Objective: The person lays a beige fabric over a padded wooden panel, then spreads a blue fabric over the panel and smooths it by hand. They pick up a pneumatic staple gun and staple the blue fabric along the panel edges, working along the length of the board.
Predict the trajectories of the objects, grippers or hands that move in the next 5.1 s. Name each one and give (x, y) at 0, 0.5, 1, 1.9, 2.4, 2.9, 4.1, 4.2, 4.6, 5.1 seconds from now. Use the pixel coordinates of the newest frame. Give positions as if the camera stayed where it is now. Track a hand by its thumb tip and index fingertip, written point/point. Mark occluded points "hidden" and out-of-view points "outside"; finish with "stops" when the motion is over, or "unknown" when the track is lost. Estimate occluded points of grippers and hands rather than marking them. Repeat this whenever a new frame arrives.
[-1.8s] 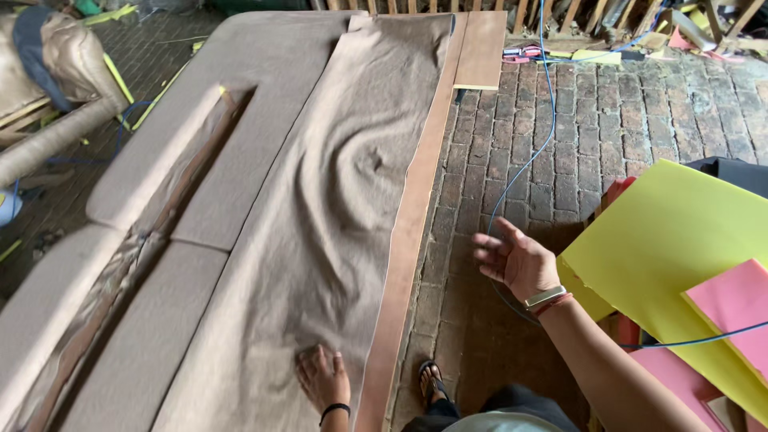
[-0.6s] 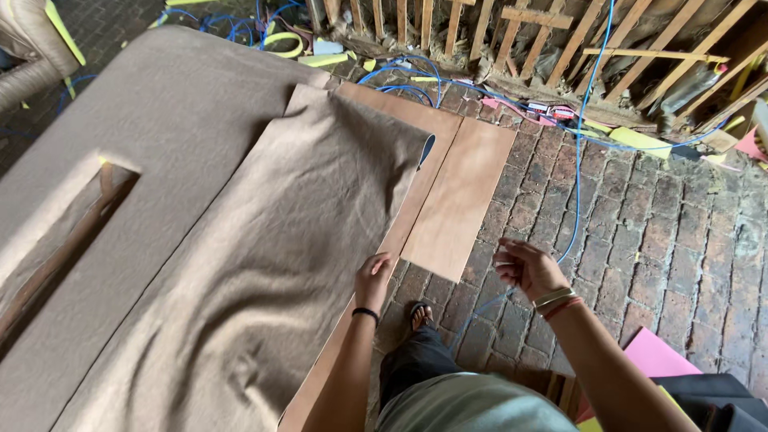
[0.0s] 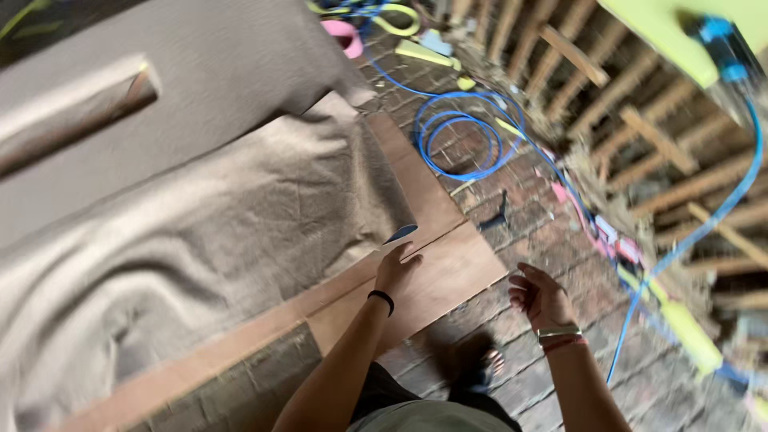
beige fabric with blue backing: (204, 246) (204, 246) (186, 198) (260, 177) (300, 175) (315, 179) (313, 160) (315, 163) (312, 167) (304, 177)
left hand: (421, 256)/(409, 241) (416, 233)/(377, 227) (378, 183)/(379, 174) (413, 207)/(410, 211) (414, 209)/(409, 217) (434, 210)/(431, 216) (427, 169)/(424, 175) (429, 169)/(424, 176) (447, 178)/(445, 187) (448, 175)/(444, 182)
right hand: (531, 267)/(520, 261) (477, 193)/(469, 196) (443, 148)/(437, 163) (375, 89)/(373, 87) (368, 125)/(369, 128) (358, 143)/(352, 148) (361, 94)/(363, 95) (359, 96)/(363, 96) (363, 108)/(366, 107) (369, 111)/(371, 106)

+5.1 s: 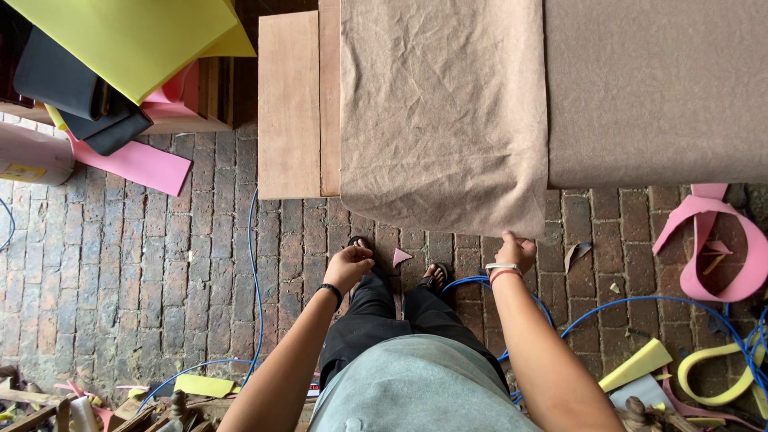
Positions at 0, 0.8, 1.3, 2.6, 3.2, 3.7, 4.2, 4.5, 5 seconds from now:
beige fabric with blue backing: (442, 108) (438, 91) (438, 91) (450, 95) outside stops
left hand: (374, 259)/(373, 252) (354, 281)/(354, 274) (354, 288)/(352, 281) (390, 249)/(390, 244) (338, 232)/(339, 228) (228, 204)/(233, 200) (179, 170)/(184, 166) (149, 131)/(154, 127) (137, 7)/(144, 9)
right hand: (503, 226)/(509, 232) (442, 158)/(449, 118) (438, 141)/(442, 78) (492, 211)/(514, 198) (407, 175)/(402, 176) (315, 127)/(312, 127) (309, 88)/(309, 90) (303, 57)/(305, 58) outside

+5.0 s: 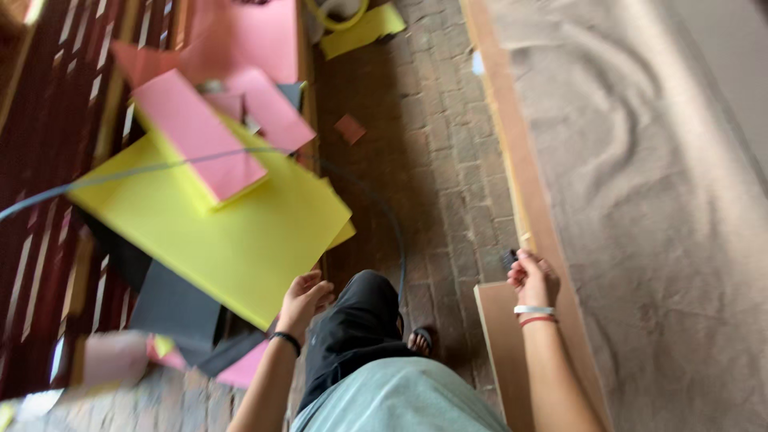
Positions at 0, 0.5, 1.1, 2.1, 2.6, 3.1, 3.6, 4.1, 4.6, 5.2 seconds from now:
left hand: (325, 283)/(320, 273) (390, 141)/(393, 140) (447, 65)/(451, 65) (456, 36)/(458, 38) (414, 61)/(413, 64) (404, 96)/(406, 100) (430, 53)/(429, 56) outside outside outside
right hand: (524, 252)/(523, 253) (522, 186)/(520, 187) (516, 123)/(513, 128) (529, 49)/(553, 15) (513, 37)/outside (514, 37)/outside (503, 27)/outside (489, 12)/(503, 1) outside outside

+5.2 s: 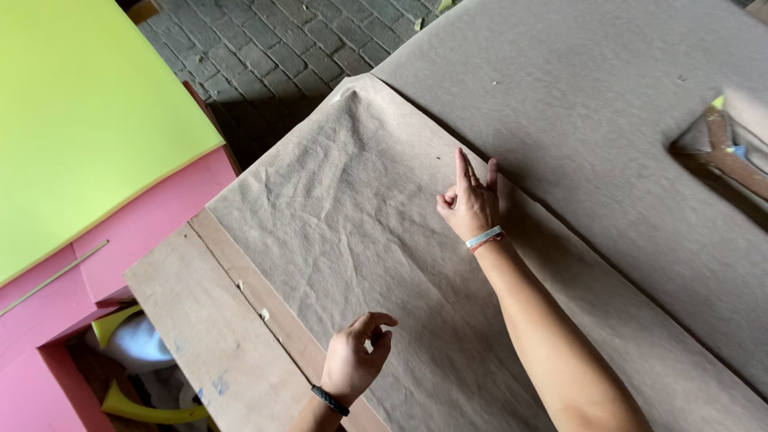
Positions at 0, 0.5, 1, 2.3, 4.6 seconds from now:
beige fabric with blue backing: (462, 300) (462, 300) (462, 300) outside outside
right hand: (444, 195)/(467, 148) (439, 187)/(462, 118) (472, 306)/(492, 255) outside outside

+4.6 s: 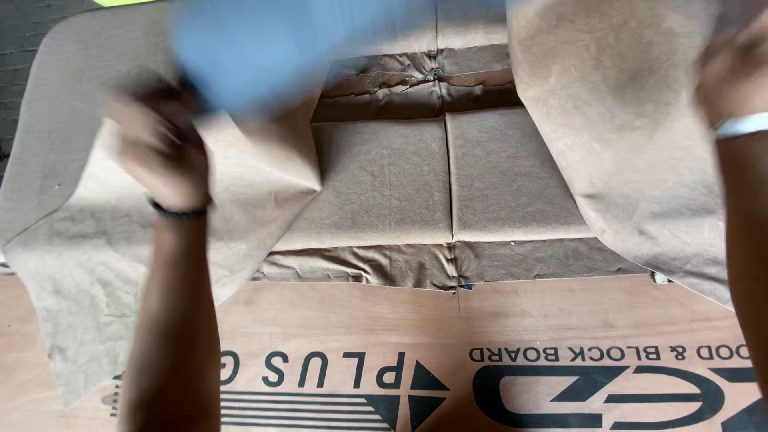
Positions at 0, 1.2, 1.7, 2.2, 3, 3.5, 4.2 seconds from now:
beige fabric with blue backing: (360, 36) (430, 176) (505, 176) (488, 177) (650, 162) (746, 128) (716, 137)
left hand: (154, 93)/(170, 86) (475, 242)/(454, 212) (446, 234)/(414, 200) (445, 231)/(410, 199) (441, 233)/(414, 201) outside outside
right hand: (668, 44)/(666, 42) (648, 276)/(664, 256) outside outside outside outside outside

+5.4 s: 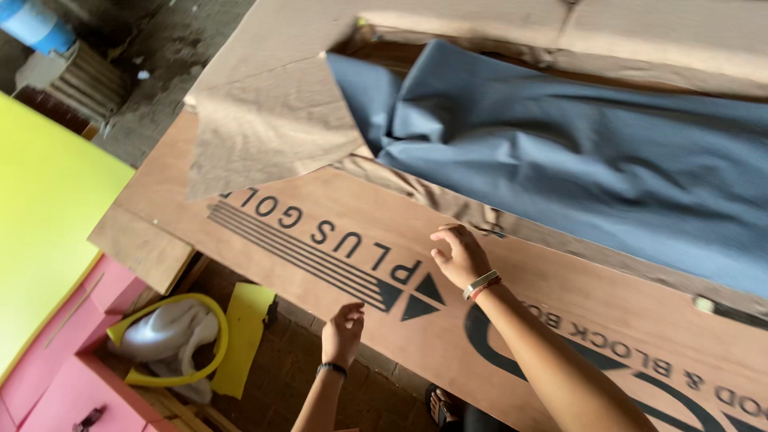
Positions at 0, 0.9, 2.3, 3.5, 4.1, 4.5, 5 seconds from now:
beige fabric with blue backing: (528, 138) (528, 138) (348, 107) (355, 114) (289, 101) (293, 102) (335, 116)
left hand: (360, 316)/(362, 306) (237, 177)/(235, 172) (146, 90)/(150, 90) (245, 116)/(243, 122) (200, 114)/(194, 113) (199, 117)/(192, 117) (246, 169)/(241, 155)
right hand: (435, 251)/(437, 239) (302, 165)/(303, 155) (330, 179)/(330, 183) (341, 175)/(345, 182) (261, 150)/(268, 139) (257, 165)/(261, 148) (308, 217)/(318, 204)

